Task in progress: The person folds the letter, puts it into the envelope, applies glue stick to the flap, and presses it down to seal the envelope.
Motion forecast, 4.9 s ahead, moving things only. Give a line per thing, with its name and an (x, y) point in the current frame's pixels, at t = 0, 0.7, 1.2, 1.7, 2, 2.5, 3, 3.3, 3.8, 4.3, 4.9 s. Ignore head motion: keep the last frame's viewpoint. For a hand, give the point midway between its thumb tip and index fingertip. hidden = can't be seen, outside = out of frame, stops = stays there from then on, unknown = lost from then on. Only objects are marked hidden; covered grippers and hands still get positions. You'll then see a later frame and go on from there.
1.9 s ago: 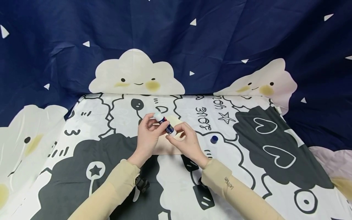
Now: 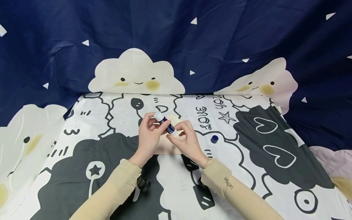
left hand: (170, 119) (168, 119) (169, 117) (168, 119) (168, 119) (169, 117) (169, 119) (168, 121) (170, 126) stops
right hand: (175, 134) (173, 136) (174, 134) (172, 137) (172, 136) (172, 135) (180, 133) (194, 132) (212, 133) (217, 137) (217, 139)

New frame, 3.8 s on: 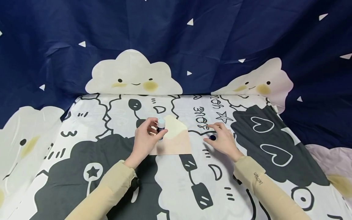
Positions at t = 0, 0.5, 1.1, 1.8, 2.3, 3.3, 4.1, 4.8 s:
dark blue glue stick cap: (212, 138) (212, 138) (212, 138) (207, 134) (188, 127) (173, 126) (171, 128) (172, 130)
left hand: (167, 126) (167, 129) (167, 129) (167, 129) (170, 129) (171, 130) stops
right hand: (210, 132) (214, 137) (215, 139) (209, 135) (189, 128) (175, 127) (173, 130) (172, 132)

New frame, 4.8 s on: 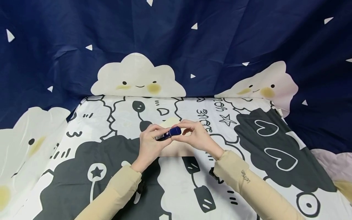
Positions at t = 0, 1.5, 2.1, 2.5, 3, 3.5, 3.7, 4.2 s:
blue and white glue stick: (165, 135) (184, 128) (207, 124) (217, 124) (221, 126) (223, 129) stops
dark blue glue stick cap: (175, 131) (194, 123) (215, 119) (224, 120) (228, 122) (228, 124) stops
left hand: (176, 134) (176, 135) (173, 139) (171, 139) stops
right hand: (176, 134) (194, 125) (215, 120) (224, 120) (229, 122) (229, 124) stops

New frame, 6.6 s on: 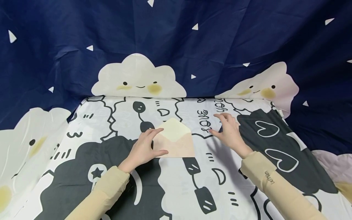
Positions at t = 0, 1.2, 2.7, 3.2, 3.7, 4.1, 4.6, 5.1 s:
left hand: (170, 140) (164, 140) (161, 140) (161, 140) (161, 139) (161, 139) (161, 141) (163, 142)
right hand: (216, 122) (193, 133) (192, 140) (192, 139) (192, 138) (192, 139) (192, 140) (191, 141)

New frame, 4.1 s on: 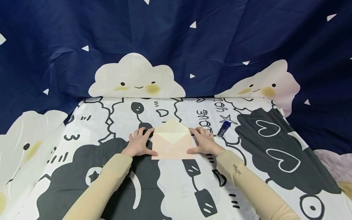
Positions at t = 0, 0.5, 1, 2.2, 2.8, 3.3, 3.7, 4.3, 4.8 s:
left hand: (160, 141) (160, 143) (161, 144) (164, 146) (166, 148) (167, 149) stops
right hand: (192, 139) (191, 141) (190, 142) (189, 144) (188, 147) (186, 148) (185, 149) stops

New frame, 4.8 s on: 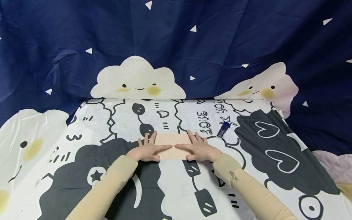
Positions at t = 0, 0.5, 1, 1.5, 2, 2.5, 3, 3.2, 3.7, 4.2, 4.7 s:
pale pink envelope: (173, 147) (173, 147) (173, 147) (173, 146) (174, 143) (174, 142) (174, 141) (174, 140) (174, 140) (174, 139) (174, 137)
left hand: (169, 151) (166, 149) (162, 148) (162, 146) (163, 144) unknown
right hand: (184, 151) (188, 149) (192, 148) (192, 146) (193, 144) (192, 142) (192, 141) unknown

